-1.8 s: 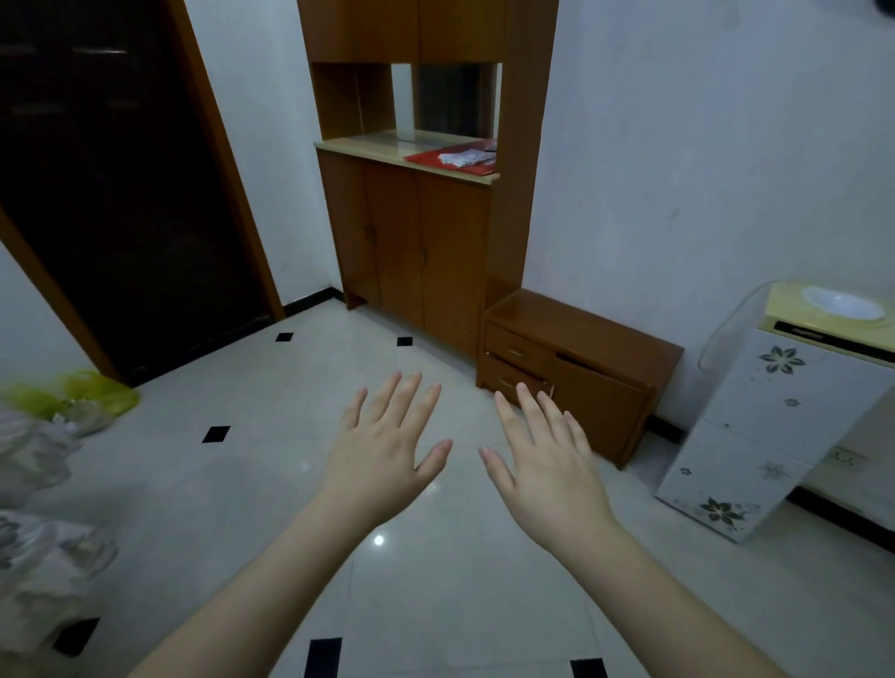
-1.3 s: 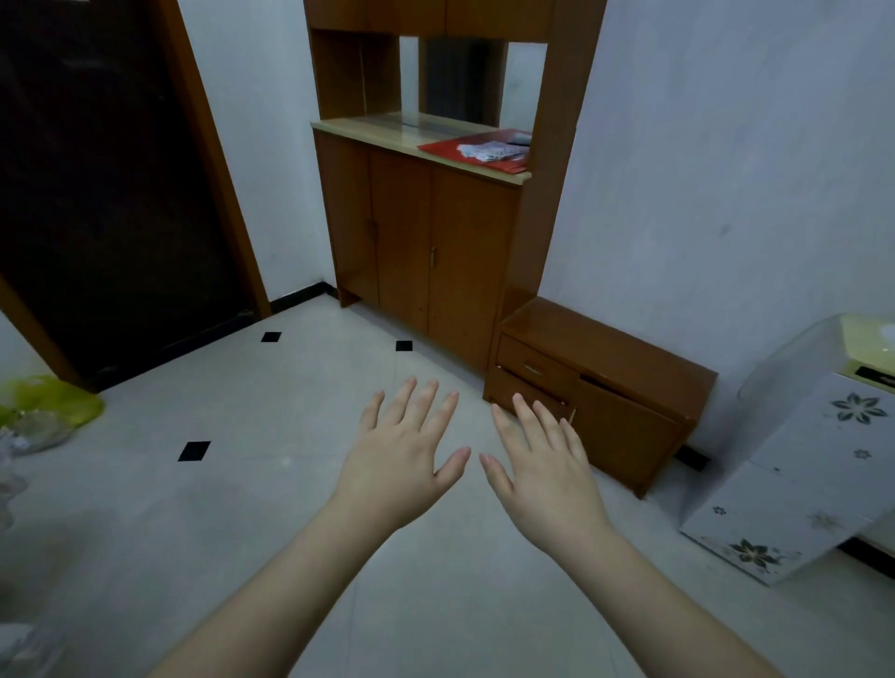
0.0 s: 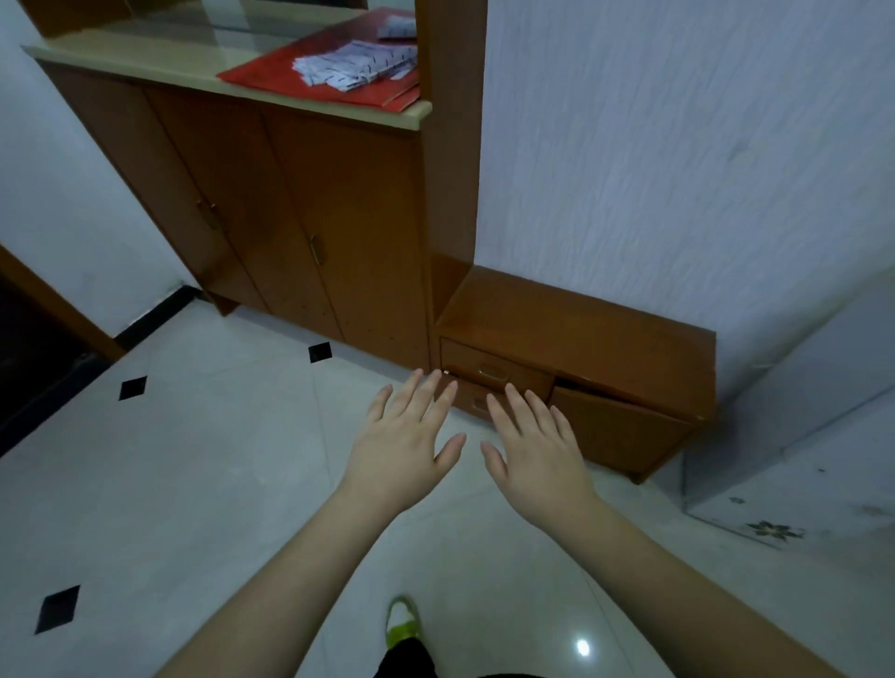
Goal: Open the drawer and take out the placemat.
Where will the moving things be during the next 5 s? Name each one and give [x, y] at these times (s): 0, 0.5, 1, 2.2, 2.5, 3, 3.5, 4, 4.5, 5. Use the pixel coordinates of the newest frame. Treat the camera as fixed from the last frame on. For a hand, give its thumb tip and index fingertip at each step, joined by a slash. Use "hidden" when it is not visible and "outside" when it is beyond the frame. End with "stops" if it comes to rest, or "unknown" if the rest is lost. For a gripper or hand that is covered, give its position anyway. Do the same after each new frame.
left hand: [464, 431]/[451, 384] [451, 337]/[455, 302] [495, 304]/[496, 279] [474, 375]/[478, 365] [464, 382]/[473, 363] [458, 388]/[465, 380] [450, 400]/[456, 395] [449, 400]/[461, 393] [445, 414]/[448, 417] [448, 407]/[446, 414]
right hand: [483, 437]/[489, 394] [479, 357]/[497, 338] [518, 315]/[531, 300] [485, 378]/[497, 365] [484, 385]/[495, 373] [477, 414]/[485, 408] [489, 410]/[497, 406] [488, 418]/[493, 413] [481, 434]/[482, 433] [483, 438]/[483, 438]

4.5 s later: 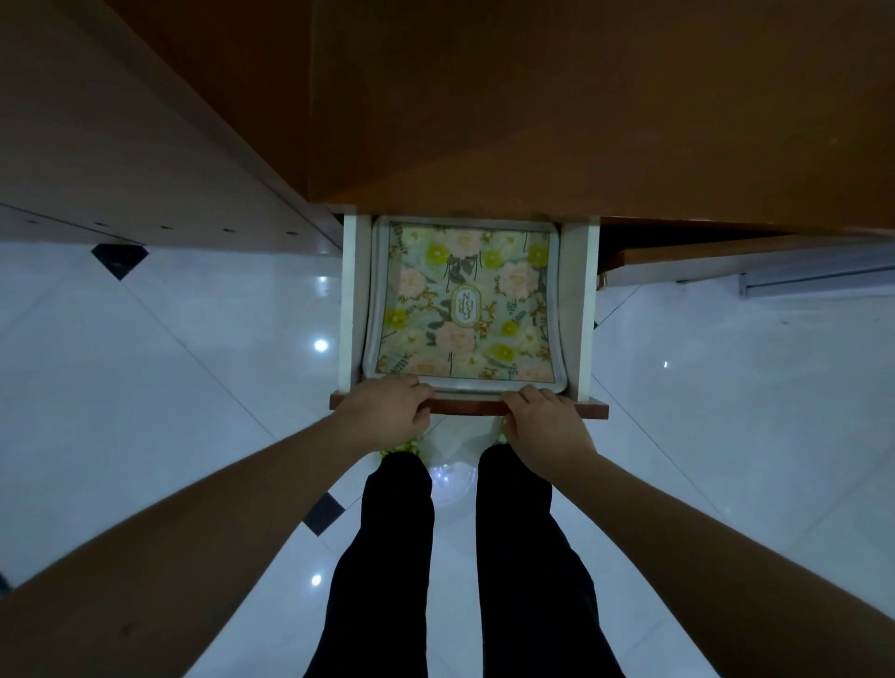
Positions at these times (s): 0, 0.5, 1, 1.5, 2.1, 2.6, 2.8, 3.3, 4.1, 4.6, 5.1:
green floral placemat: [466, 303] [466, 303] [465, 307] [468, 293] [470, 267] [470, 273] [469, 273] [470, 272] [470, 280] [468, 294] [467, 299]
stack of placemats with pink floral top: hidden hidden hidden [480, 363] [468, 338] [467, 329] [462, 332] [477, 330] [484, 335] [476, 361] [464, 373]
left hand: [428, 404]/[432, 393] [426, 386]/[426, 388] [424, 376]/[425, 359] [400, 346]/[427, 320] [410, 316]/[421, 301] [427, 360]/[425, 303] [421, 366]/[423, 304] [404, 324]/[422, 297] [400, 337]/[426, 321] [403, 387]/[416, 354] [398, 375]/[406, 371]
right hand: [511, 416]/[507, 399] [514, 413]/[511, 406] [513, 392]/[509, 382] [486, 389]/[482, 390] [470, 377]/[466, 362] [479, 357]/[460, 343] [496, 357]/[479, 337] [481, 375]/[473, 364] [464, 389]/[483, 400] [463, 389]/[480, 385] [466, 400]/[477, 390]

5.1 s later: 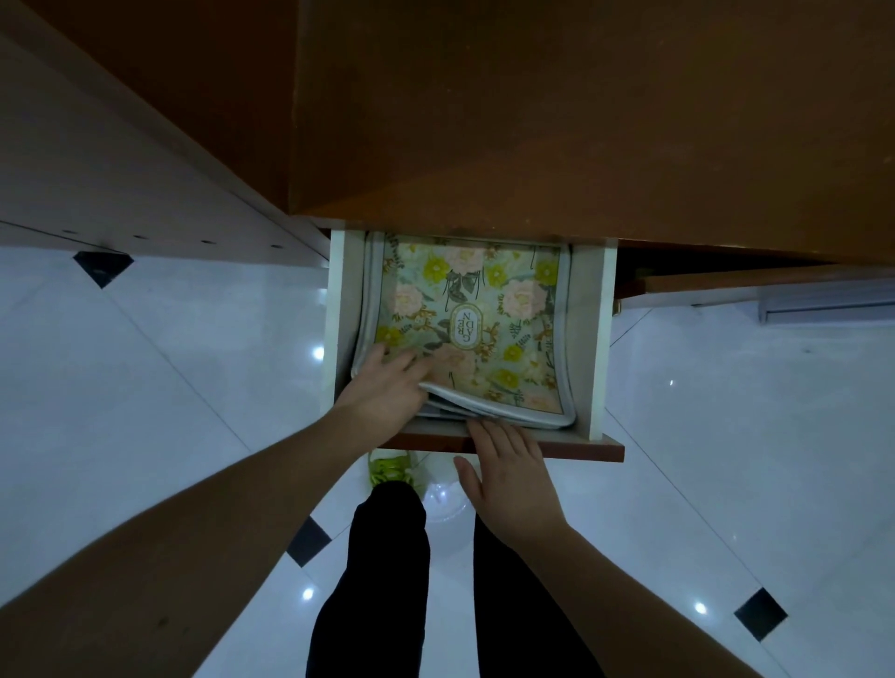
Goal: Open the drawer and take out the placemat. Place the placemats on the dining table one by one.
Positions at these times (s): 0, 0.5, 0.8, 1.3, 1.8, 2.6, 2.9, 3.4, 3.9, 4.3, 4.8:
green floral placemat: [467, 326] [470, 311] [470, 303] [469, 308] [469, 306] [468, 322] [466, 365] [466, 418] [525, 458] hidden hidden
stack of placemats with pink floral top: [461, 408] [483, 383] [484, 367] [481, 378] [483, 370] [486, 373] [488, 424] [456, 483] [474, 656] outside hidden
left hand: [388, 407]/[397, 403] [402, 375]/[418, 358] [398, 357]/[423, 341] [403, 387]/[422, 362] [394, 391]/[421, 359] [388, 386]/[431, 363] [383, 426]/[439, 389] [319, 363]/[361, 387] [190, 349]/[338, 442] unknown
right hand: [462, 444]/[475, 428] [463, 438]/[465, 432] [457, 412]/[465, 418] [461, 433]/[465, 416] [467, 414]/[470, 388] [584, 323]/[553, 343] [566, 404]/[555, 413] [576, 470]/[567, 454] [773, 653]/[700, 533] unknown

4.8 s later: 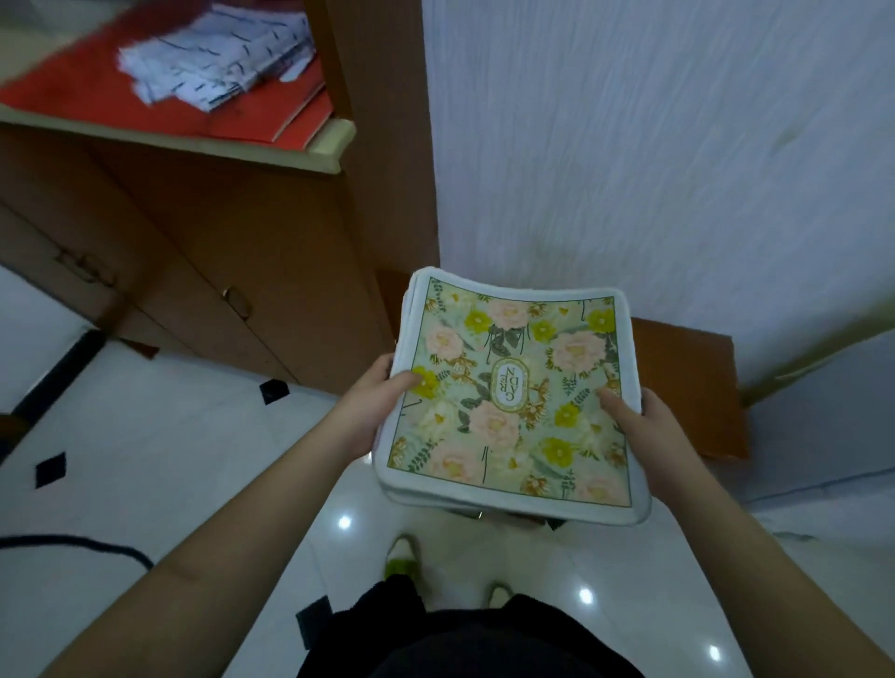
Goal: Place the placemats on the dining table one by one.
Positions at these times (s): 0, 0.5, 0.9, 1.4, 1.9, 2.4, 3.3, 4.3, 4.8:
green floral placemat: [509, 386] [441, 424] outside outside hidden hidden hidden hidden hidden
stack of placemats with pink floral top: [482, 506] [457, 583] outside outside outside hidden hidden hidden hidden
left hand: [422, 376]/[416, 362] [321, 430]/[317, 432] outside unknown
right hand: [596, 386]/[600, 387] [534, 388]/[531, 367] [380, 566]/[363, 554] outside unknown

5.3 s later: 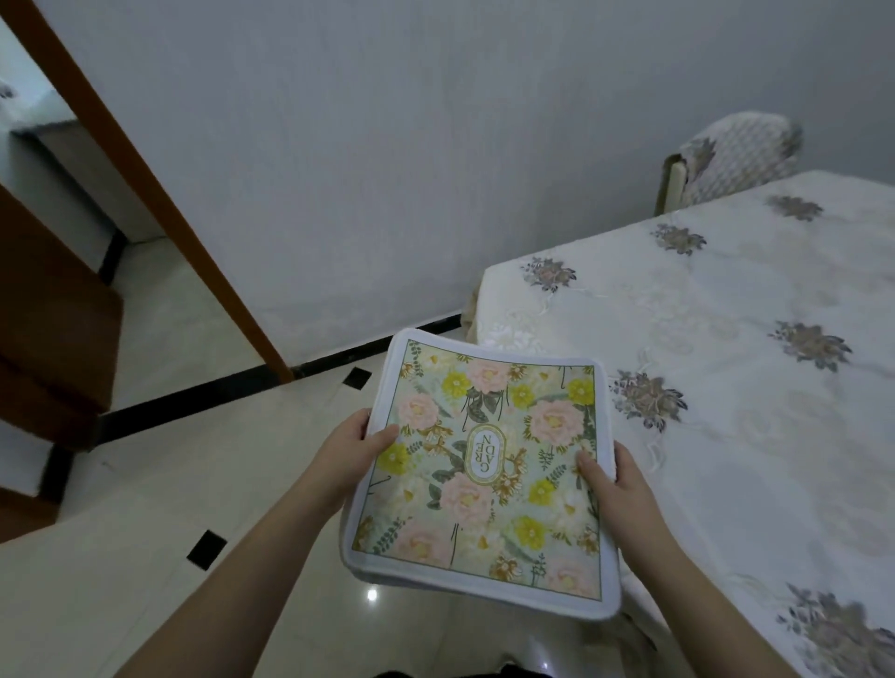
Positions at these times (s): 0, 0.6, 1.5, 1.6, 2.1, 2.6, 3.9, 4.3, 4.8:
green floral placemat: [484, 456] [528, 384] [570, 421] [570, 423] [570, 423] [571, 421] [557, 413] [548, 424] [542, 446]
stack of placemats with pink floral top: [468, 589] [484, 493] [484, 496] [482, 497] [479, 498] [480, 497] [617, 456] stops
left hand: [398, 425]/[395, 418] [479, 340]/[478, 328] [542, 363]/[548, 357] [541, 365]/[546, 359] [562, 397]/[584, 384] [552, 389]/[573, 369] [526, 350]/[539, 332] [517, 366]/[532, 358] [502, 373]/[523, 357]
right hand: [579, 451]/[583, 441] [601, 405]/[614, 408] [627, 478]/[641, 484] [624, 480]/[643, 488] [586, 435]/[616, 431] [602, 467]/[650, 477] [589, 482]/[629, 479] [575, 507]/[617, 500] [571, 557]/[619, 542]

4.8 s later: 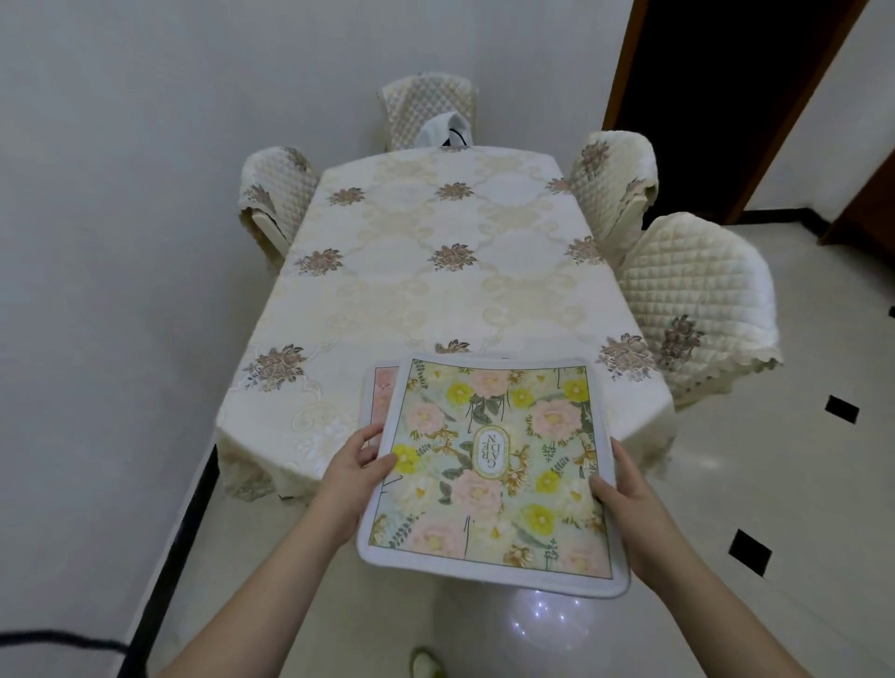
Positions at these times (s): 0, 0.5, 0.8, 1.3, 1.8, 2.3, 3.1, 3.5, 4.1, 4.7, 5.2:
green floral placemat: [489, 454] [413, 498] [246, 561] outside outside [50, 435] [41, 347] [104, 319] [224, 278] [298, 285] [317, 297]
left hand: [396, 456]/[389, 427] [300, 528]/[290, 492] [117, 624]/[101, 589] outside outside outside outside [38, 325]/[37, 308] [179, 266]/[184, 254] [280, 256]/[293, 246] [321, 262]/[334, 256]
right hand: [588, 476]/[588, 433] [521, 501]/[523, 453] [365, 530]/[364, 480] [84, 638]/[82, 581] [133, 512]/[118, 474] [150, 401]/[158, 374] [119, 334]/[117, 314] [167, 317]/[181, 301] [266, 292]/[285, 284] [309, 319]/[331, 318] [305, 336]/[321, 346]

